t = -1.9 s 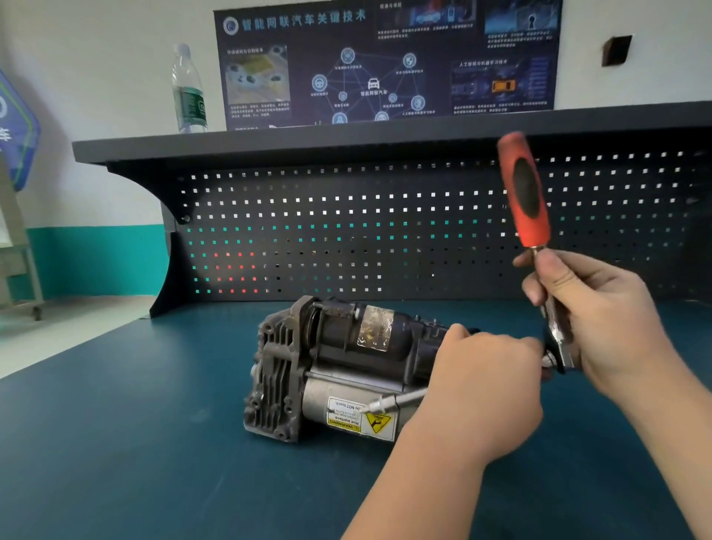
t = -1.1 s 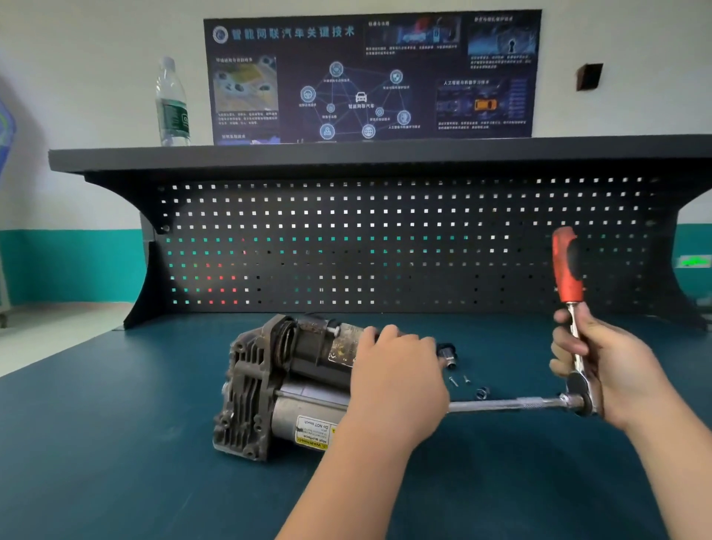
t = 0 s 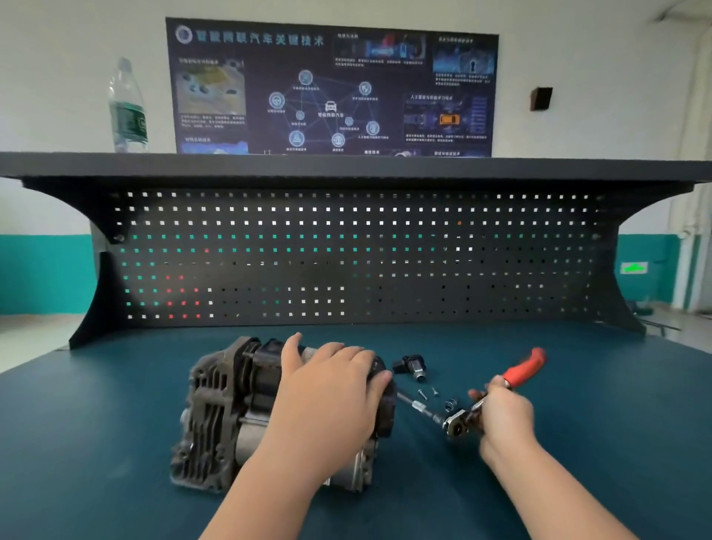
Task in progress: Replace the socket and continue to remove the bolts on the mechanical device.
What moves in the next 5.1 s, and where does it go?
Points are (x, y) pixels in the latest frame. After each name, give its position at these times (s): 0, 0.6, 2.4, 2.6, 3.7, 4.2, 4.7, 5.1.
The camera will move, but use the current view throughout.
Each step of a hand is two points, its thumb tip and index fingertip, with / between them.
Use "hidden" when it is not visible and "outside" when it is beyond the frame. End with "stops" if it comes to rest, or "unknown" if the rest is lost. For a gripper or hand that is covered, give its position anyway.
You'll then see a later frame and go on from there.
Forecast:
red-handled ratchet wrench: (497, 390) (494, 425) (471, 424) stops
chrome extension bar: (421, 407) (405, 411) stops
gray metal compressor body: (256, 434) (254, 435) (254, 436) (252, 435) (296, 454) (268, 442) (272, 445) (276, 443)
black cylindrical housing with label: (270, 373) (294, 374) (299, 376) (300, 376) (322, 381) (334, 373) (342, 374) (355, 370)
metal coil spring: hidden hidden hidden hidden hidden (257, 364) (270, 372) (275, 365)
long silver bolt: hidden hidden (324, 342) (420, 312) (439, 378) stops
left hand: (384, 367)/(374, 365) (395, 364)/(374, 367) (388, 400)/(389, 378) (391, 388)/(392, 386) (277, 327)/(289, 300) (251, 341)/(275, 340) (273, 389)/(277, 334) (280, 376)/(281, 339)
right hand: (493, 378)/(480, 386) (475, 385)/(484, 402) (338, 347)/(339, 345) (430, 321)/(433, 329) (339, 379)/(348, 359) (356, 393)/(377, 362) (364, 385)/(386, 358) (382, 380)/(392, 357)

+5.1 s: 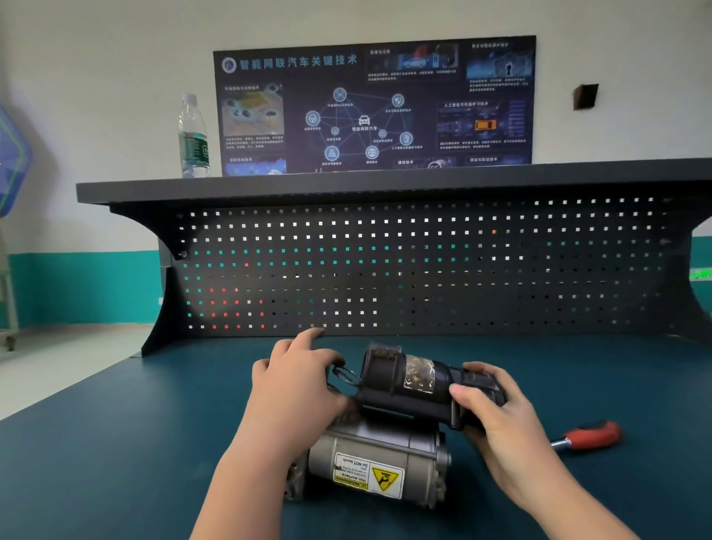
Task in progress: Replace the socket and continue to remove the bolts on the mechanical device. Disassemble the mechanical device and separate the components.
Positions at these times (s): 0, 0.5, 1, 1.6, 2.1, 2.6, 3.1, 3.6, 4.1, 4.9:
gray metal compressor body: (345, 453) (317, 437) (317, 437) (317, 437) (317, 437) (317, 437) (317, 437) (350, 439) (353, 426) (369, 411)
black cylindrical housing with label: (425, 383) (472, 320) (441, 342) (449, 358) stops
metal coil spring: (344, 376) (407, 358) (396, 370) (399, 372) (498, 353) (511, 381) (519, 382) stops
left hand: (348, 387)/(346, 350) (422, 372)/(410, 334) (411, 372)/(386, 333) (417, 390)/(404, 350) (414, 381)/(396, 347) (404, 381)/(400, 359) (359, 350)/(384, 331) (331, 366)/(327, 346) (339, 352)/(289, 342) (342, 457)/(352, 454)
right hand: (448, 393)/(458, 371) (496, 323)/(509, 325) (452, 338)/(474, 333) (404, 318)/(409, 314) (493, 334)/(507, 358) (494, 355)/(521, 374) (412, 402)/(425, 391) (415, 412)/(411, 416) (424, 397)/(456, 448) (530, 433)/(586, 418)

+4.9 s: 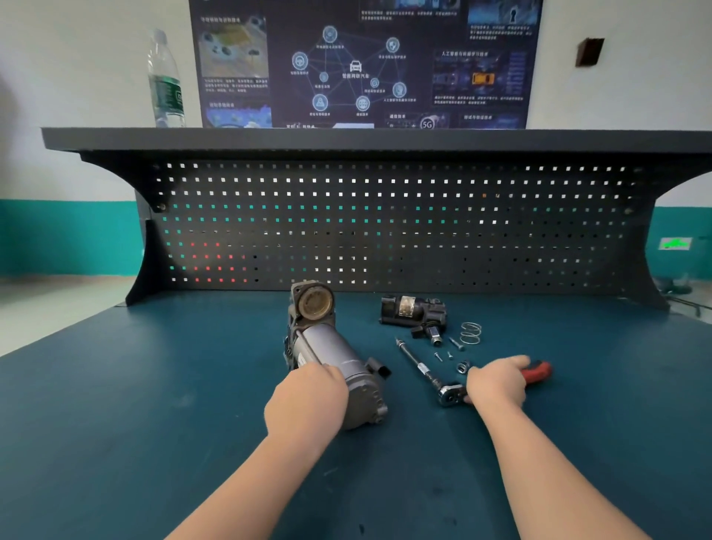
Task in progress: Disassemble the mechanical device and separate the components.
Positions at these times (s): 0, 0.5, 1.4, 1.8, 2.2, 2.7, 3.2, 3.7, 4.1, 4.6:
red-handled ratchet wrench: (501, 382) (505, 311) (508, 330) (508, 334) (509, 355) (407, 360) (429, 405) (441, 395) (497, 361) (434, 377)
chrome extension bar: (423, 369) (442, 363) (428, 395) (428, 397) (421, 372) (327, 320) (348, 322) (359, 322) (288, 298) (396, 330)
chrome bit socket: (400, 345) (423, 365) (356, 370) (356, 374) (348, 330) (269, 333) (284, 329) (286, 328) (235, 327) (328, 336)
gray metal compressor body: (329, 352) (330, 336) (315, 330) stops
left hand: (307, 389)/(316, 388) (325, 344)/(328, 376) (412, 379)/(417, 378) (413, 380)/(419, 380) (404, 349)/(407, 353) (314, 311)/(327, 305) (335, 313)/(344, 308) (301, 310)/(309, 313) (243, 318)/(239, 312) (363, 317)/(368, 322)
right hand: (474, 375)/(523, 363) (495, 313)/(547, 259) (491, 293)/(479, 289) (492, 295)/(484, 298) (493, 314)/(489, 327) (397, 314)/(401, 324) (422, 301)/(407, 333) (430, 311)/(426, 332) (501, 294)/(497, 308) (443, 300)/(448, 318)

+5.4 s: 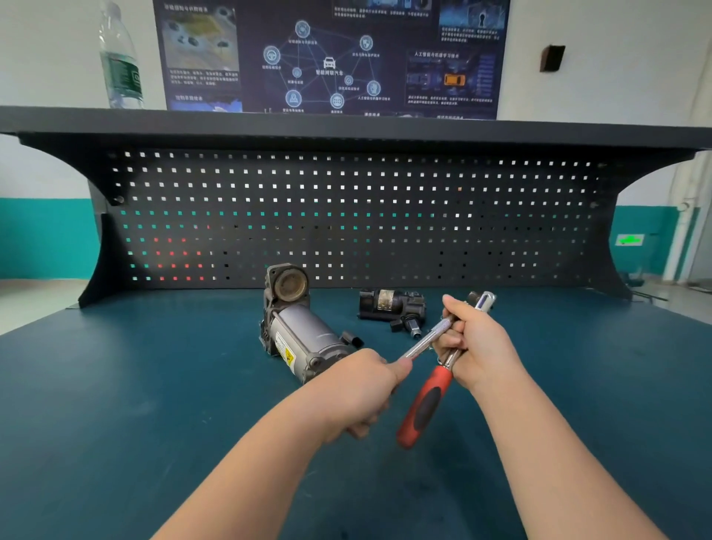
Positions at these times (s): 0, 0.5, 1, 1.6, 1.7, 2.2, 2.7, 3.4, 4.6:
red-handled ratchet wrench: (448, 363) (462, 335) (455, 353) (386, 416) (383, 416) (402, 414) (418, 420) (436, 380) (438, 334)
chrome extension bar: (425, 342) (440, 321) (422, 334) (436, 340) stops
chrome bit socket: (324, 333) (337, 334) (335, 329) (332, 333) (334, 334) (350, 332) (358, 341) hidden (364, 341)
left hand: (411, 358)/(386, 387) (354, 328)/(353, 345) (342, 327)/(337, 328) (337, 342)/(335, 334) (341, 342)/(340, 332) (349, 344)/(357, 328) (362, 345)/(362, 334) (303, 304)/(329, 346) (317, 338)/(306, 357)
right hand: (441, 300)/(448, 311) (466, 306)/(470, 307) (456, 326)/(452, 324) (355, 326)/(349, 346) (358, 322)/(350, 346) (372, 317)/(368, 343) (373, 324)/(372, 348) (383, 307)/(407, 327) (425, 322)/(437, 331)

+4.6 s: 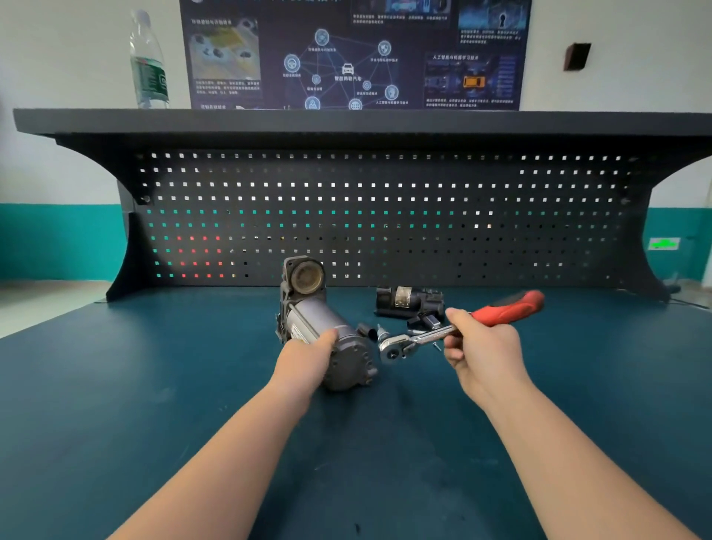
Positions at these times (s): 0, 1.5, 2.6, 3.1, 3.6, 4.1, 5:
red-handled ratchet wrench: (458, 326) (426, 330) (370, 313) (357, 324) (406, 302) (447, 328) (439, 301)
chrome bit socket: (380, 333) (355, 391) (339, 383) (343, 384) (381, 359) (397, 367) (381, 361)
gray metal compressor body: (320, 325) (318, 341) (318, 341) (318, 341) (326, 332) stops
left hand: (333, 329)/(322, 350) (360, 400)/(383, 402) (361, 385)/(381, 390) (366, 385)/(386, 387) (402, 355)/(412, 360) (394, 356)/(401, 362) (403, 359)/(412, 363)
right hand: (445, 314)/(457, 323) (409, 304)/(427, 300) (338, 286)/(363, 286) (329, 306)/(355, 300) (375, 285)/(400, 290) (439, 300)/(440, 326) (421, 279)/(421, 299)

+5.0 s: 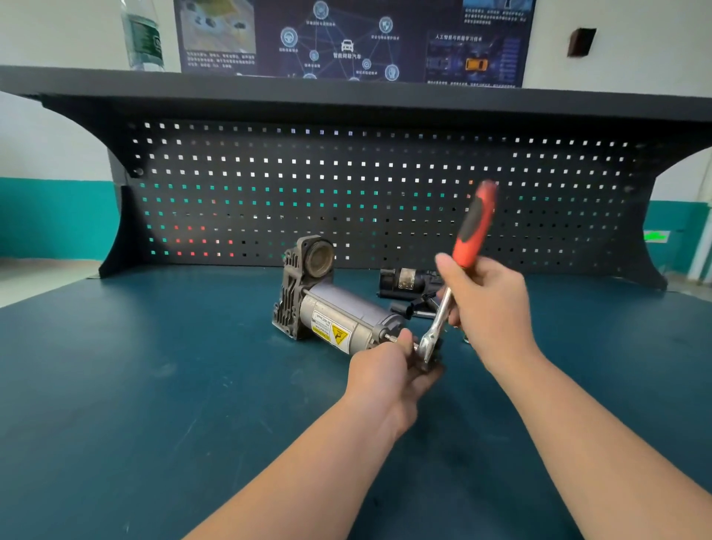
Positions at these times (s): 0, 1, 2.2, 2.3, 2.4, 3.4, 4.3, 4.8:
red-handled ratchet wrench: (456, 278) (387, 303) (462, 291) (438, 275) (403, 292) (464, 304) (464, 298) (459, 317)
left hand: (414, 337)/(423, 341) (402, 333)/(423, 320) (420, 336)/(425, 347) (423, 338)/(430, 344) (416, 351)/(430, 344) (416, 337)/(425, 346) (419, 337)/(424, 343) (417, 343)/(424, 347)
right hand: (438, 255)/(437, 276) (370, 303)/(383, 309) (453, 270)/(450, 297) (420, 263)/(425, 285) (388, 287)/(401, 295) (462, 285)/(457, 306) (457, 277)/(452, 291) (456, 300)/(452, 310)

